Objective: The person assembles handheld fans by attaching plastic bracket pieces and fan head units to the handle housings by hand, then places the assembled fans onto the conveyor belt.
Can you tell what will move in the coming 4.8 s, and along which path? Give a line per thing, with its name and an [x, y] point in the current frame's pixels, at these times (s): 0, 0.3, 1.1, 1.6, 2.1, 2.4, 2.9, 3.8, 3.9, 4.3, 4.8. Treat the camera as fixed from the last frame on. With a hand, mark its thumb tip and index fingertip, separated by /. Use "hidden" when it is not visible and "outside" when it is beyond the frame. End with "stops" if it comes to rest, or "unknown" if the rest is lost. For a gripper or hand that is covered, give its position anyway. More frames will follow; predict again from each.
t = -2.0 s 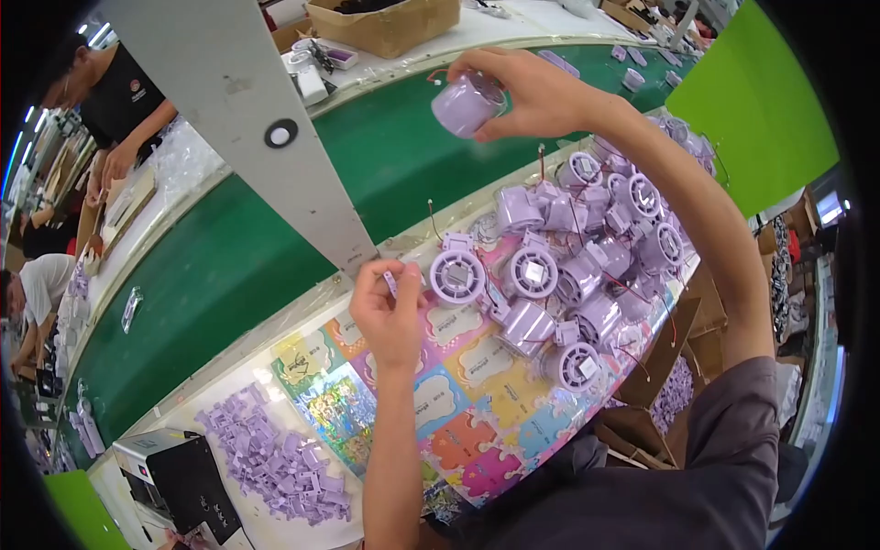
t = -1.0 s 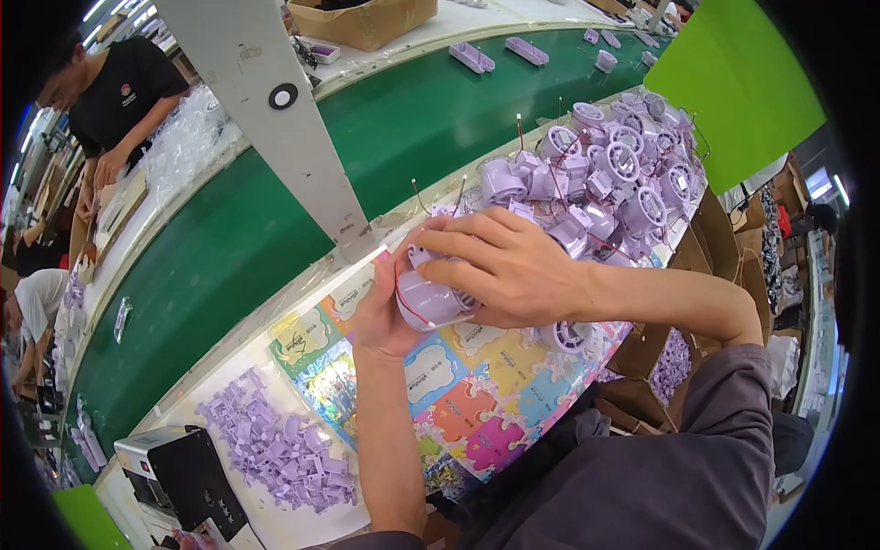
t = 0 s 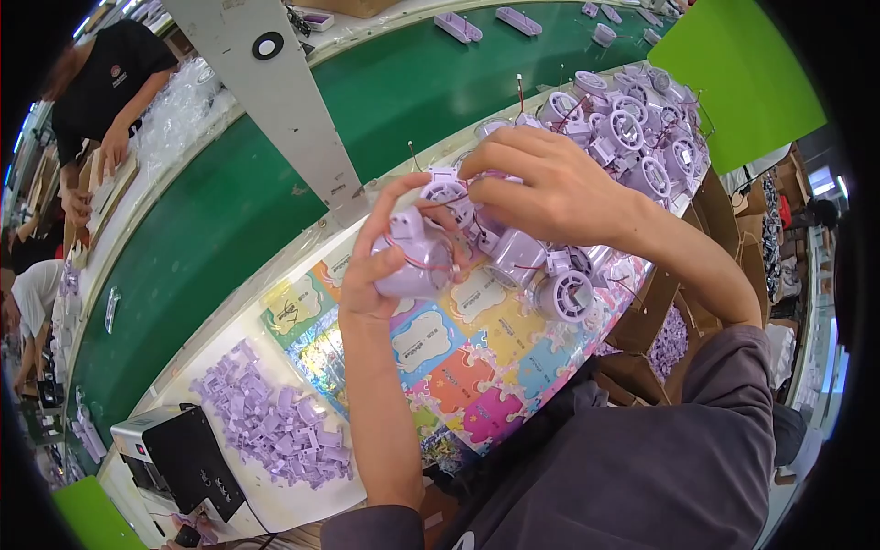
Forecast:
purple fan head with wires: [414, 261] [422, 246] [414, 241] [408, 236] [407, 247] [408, 249] [405, 248] [416, 243] [410, 246] [413, 241] [419, 239]
small purple bracket: hidden [514, 144] [418, 190] [405, 190] [417, 201] [416, 205] [416, 206] [444, 210] [436, 212] [439, 207] [438, 200]
purple handle housing: [458, 27] [458, 27] [458, 27] [458, 27] [458, 27] [458, 27] [458, 27] [458, 27] [458, 27] [353, 46] [352, 43]
purple handle housing: [518, 21] [518, 21] [518, 21] [518, 21] [518, 21] [518, 21] [476, 29] [449, 35] [431, 42] [423, 59] [416, 38]
left hand: [396, 258]/[435, 181] [363, 263]/[419, 175] [431, 252]/[407, 185] [393, 213]/[398, 179] [402, 205]/[407, 201] [401, 210]/[405, 213] [401, 213]/[403, 211] [431, 214]/[427, 212] [424, 217]/[421, 214] [427, 213]/[424, 209] [426, 202]/[423, 201]
right hand: [493, 202]/[487, 190] [516, 153]/[520, 138] [438, 188]/[428, 164] [420, 197]/[407, 168] [423, 206]/[421, 191] [421, 210]/[417, 191] [432, 50]/[433, 47] [431, 34]/[444, 33] [413, 45]/[426, 36] [408, 62]/[410, 56] [435, 48]/[436, 42]

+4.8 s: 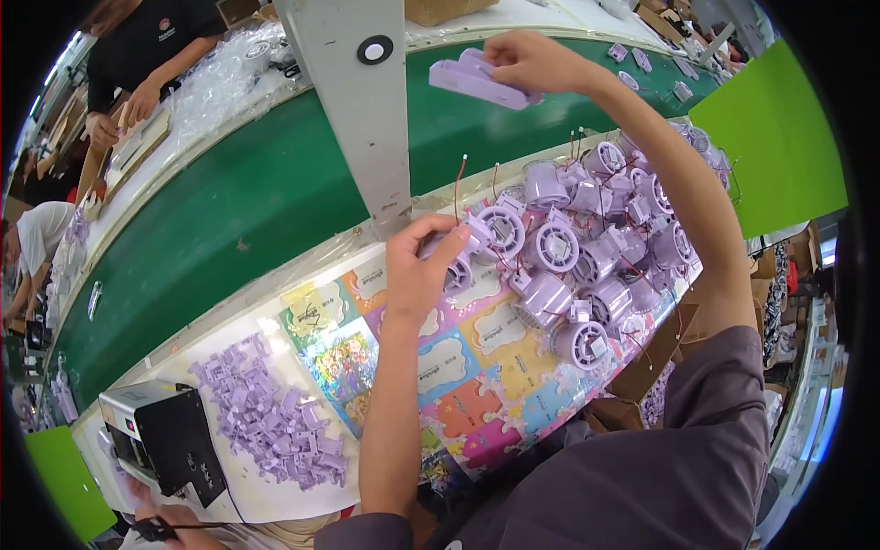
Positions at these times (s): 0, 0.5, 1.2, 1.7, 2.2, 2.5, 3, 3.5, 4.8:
purple fan head with wires: [451, 267] [445, 277] [437, 285] [531, 430] [581, 428] [562, 417] [555, 429] [564, 433] [498, 394]
small purple bracket: [476, 231] [463, 231] [438, 234] [513, 368] [541, 409] [513, 415] [505, 420] [504, 419] hidden
purple handle housing: [476, 85] [486, 427] [491, 425] [492, 421] [494, 418] [504, 433] [499, 447] [500, 451] [476, 454]
purple handle housing: [481, 63] [503, 409] [521, 395] [550, 415] [583, 437] stops
left hand: [464, 231]/[461, 229] [447, 226]/[451, 227] [428, 232]/[428, 229] [518, 401]/[501, 372] [455, 408]/[455, 393] [465, 417]/[459, 400] [466, 435]/[464, 392] [480, 440]/[477, 393] [449, 409]/[433, 384]
right hand: [496, 76]/[496, 69] [514, 417]/[514, 402] [476, 380]/[483, 369] [473, 412]/[507, 366] [552, 416]/[558, 388] [539, 415]/[523, 395] [542, 412]/[533, 389] [553, 412]/[529, 398] [560, 382]/[564, 356]

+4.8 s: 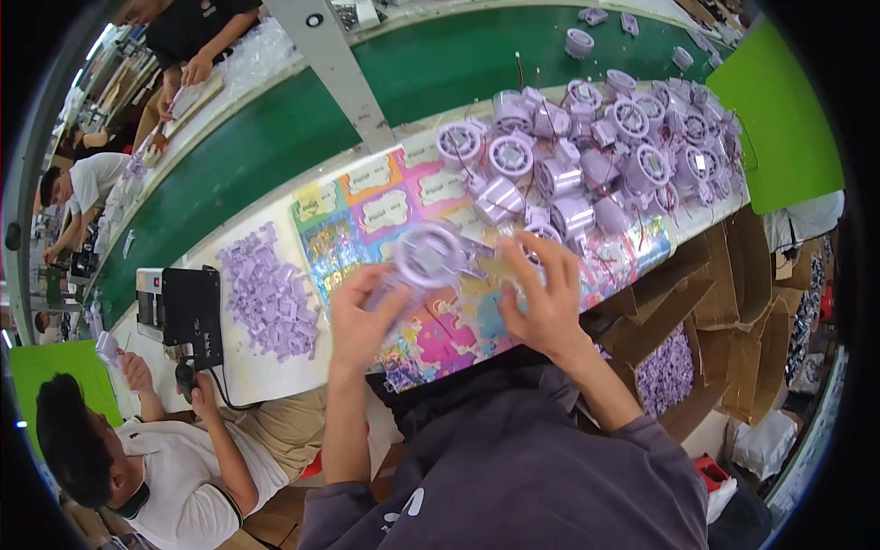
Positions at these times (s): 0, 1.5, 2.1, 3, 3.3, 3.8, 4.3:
purple fan head with wires: [429, 256] [234, 144] stops
purple handle housing: [392, 296] [237, 180] stops
purple handle housing: [474, 252] [456, 266] [440, 267] [451, 274] [446, 272] stops
purple fan head with wires: [540, 243] [534, 255] [512, 293] [503, 258] stops
small purple bracket: [536, 216] [529, 221] [480, 282] [468, 267] stops
left hand: [405, 289]/[396, 266] [446, 280]/[461, 233] [439, 282]/[435, 243] [445, 282]/[446, 255] [448, 291]/[445, 243] [468, 284]/[467, 248] [461, 283]/[461, 257]
right hand: [515, 284]/[502, 239] [511, 267]/[525, 231] [524, 309]/[496, 281] [503, 281]/[478, 244] [508, 278]/[474, 245] [515, 271]/[470, 247] [510, 274]/[469, 253]

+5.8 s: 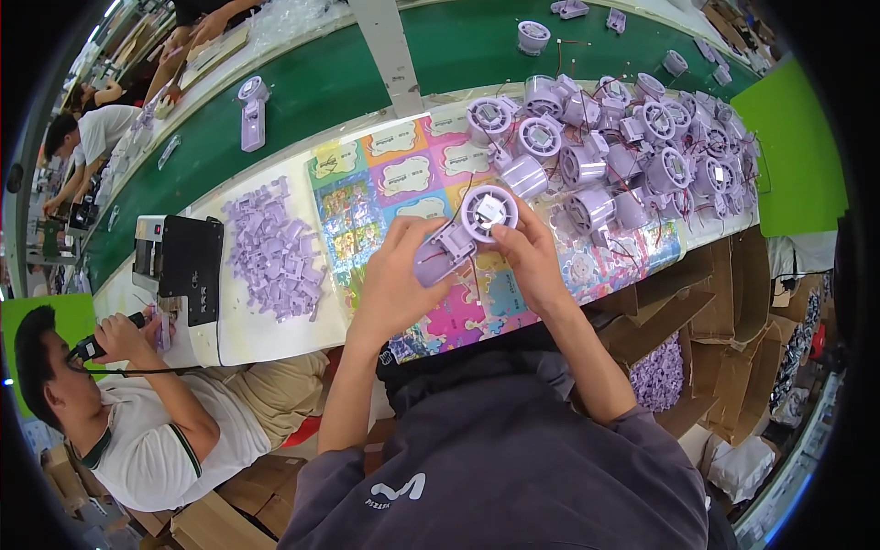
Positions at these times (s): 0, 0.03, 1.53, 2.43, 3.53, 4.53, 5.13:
purple handle housing: [439, 257] [439, 258] hidden [419, 263] stops
purple fan head with wires: [490, 213] [490, 214] [538, 300] [772, 314] hidden hidden hidden
small purple bracket: [458, 241] [458, 242] [466, 260] hidden [326, 250] hidden hidden
left hand: [461, 274]/[448, 225] [460, 274]/[447, 225] [455, 236]/[466, 234] [329, 218]/[327, 227] [314, 238]/[317, 242] [341, 220]/[343, 226] [366, 216]/[363, 218]
right hand: [488, 231]/[487, 187] [489, 233]/[488, 188] [583, 249]/[488, 287] [775, 303]/[775, 308] [773, 244]/[769, 240] [740, 272]/[739, 269] [496, 261]/[500, 251]

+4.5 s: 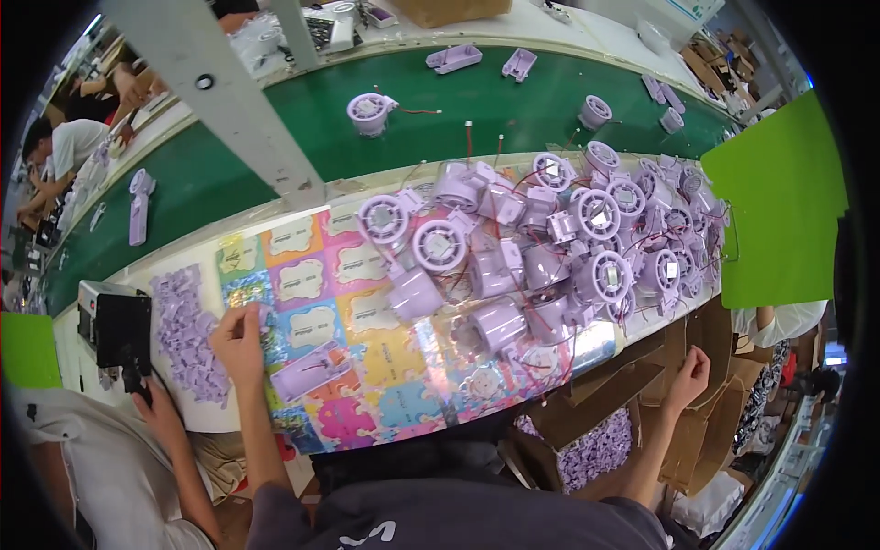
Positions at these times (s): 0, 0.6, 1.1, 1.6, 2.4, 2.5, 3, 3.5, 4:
small purple bracket: hidden hidden [348, 354] [394, 343] [407, 343] [402, 346] [364, 405] [374, 413] [371, 447]
purple fan head with wires: [367, 113] [367, 113] [367, 113] [367, 113] [224, 176] [211, 219] [311, 433] [317, 449] [327, 463]
left hand: [252, 306]/[255, 311] [272, 307]/[270, 308] [344, 336]/[339, 333] [244, 195]/[243, 196] [242, 173]/[231, 158] [237, 213]/[223, 188] [328, 429]/[337, 383] [349, 443]/[338, 411] [358, 449]/[353, 432]
right hand: [692, 351]/[691, 347] [393, 368]/[395, 361] [372, 382]/[382, 342] [385, 358]/[400, 326] [394, 359]/[413, 326] [397, 358]/[411, 328] [367, 421]/[359, 397] [373, 422]/[371, 392] [367, 456]/[362, 430]

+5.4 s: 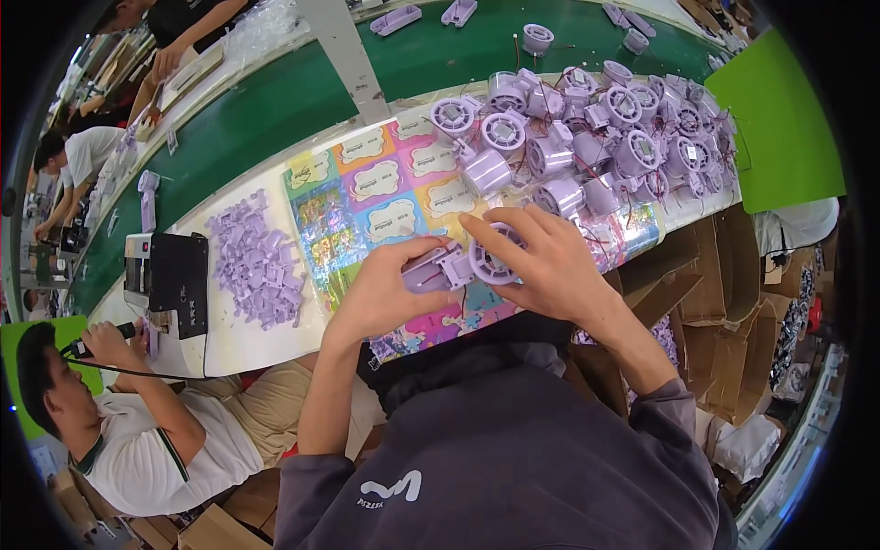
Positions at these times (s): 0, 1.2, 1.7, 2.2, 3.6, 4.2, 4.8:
purple handle housing: [429, 271] [277, 152] [273, 136] [239, 147] stops
small purple bracket: [457, 267] [283, 123] [271, 112] hidden hidden [225, 126] [225, 126]
purple fan head with wires: [496, 254] [293, 101] [270, 99] [238, 112] stops
purple fan head with wires: [487, 172] [487, 172] [487, 172] [487, 172] [487, 172] [487, 172] [475, 223]
purple handle housing: [395, 19] [395, 19] [395, 19] [395, 19] [291, 90] [389, 250] [410, 280]
purple handle housing: [459, 12] [459, 12] [459, 12] [459, 12] [308, 103] [411, 200] [411, 200]
left hand: [452, 295]/[446, 244] [286, 129]/[283, 128] [273, 117]/[263, 127] [301, 67]/[288, 52] [292, 120]/[286, 123] [370, 235]/[363, 230] [399, 294]/[406, 256]
right hand: [506, 281]/[470, 220] [442, 264]/[441, 249] [443, 262]/[447, 253] [443, 264]/[448, 254] [440, 256]/[442, 247] [476, 202]/[506, 156] [456, 255]/[482, 224]

